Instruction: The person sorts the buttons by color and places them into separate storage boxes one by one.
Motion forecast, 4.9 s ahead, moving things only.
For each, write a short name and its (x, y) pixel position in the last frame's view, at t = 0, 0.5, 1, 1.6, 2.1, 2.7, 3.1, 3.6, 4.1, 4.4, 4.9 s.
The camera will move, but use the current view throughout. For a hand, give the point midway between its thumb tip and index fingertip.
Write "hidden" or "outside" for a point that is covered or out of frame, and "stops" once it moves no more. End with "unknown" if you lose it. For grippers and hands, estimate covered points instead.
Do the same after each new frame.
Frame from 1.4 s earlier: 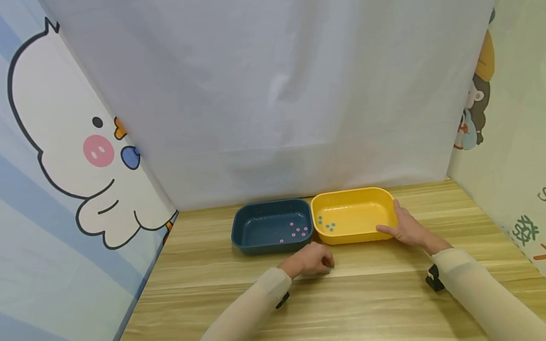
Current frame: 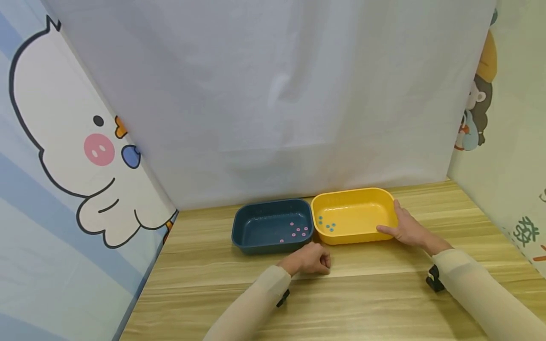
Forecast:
small blue button: hidden hidden (335, 252) (334, 233) (337, 225) (337, 216) (334, 215) (332, 214) (329, 211) (329, 210) (329, 221)
left hand: (321, 264) (324, 260) (329, 250) (329, 230) (332, 221) (332, 212) (329, 211) (327, 210) (324, 208) (324, 207) (321, 203)

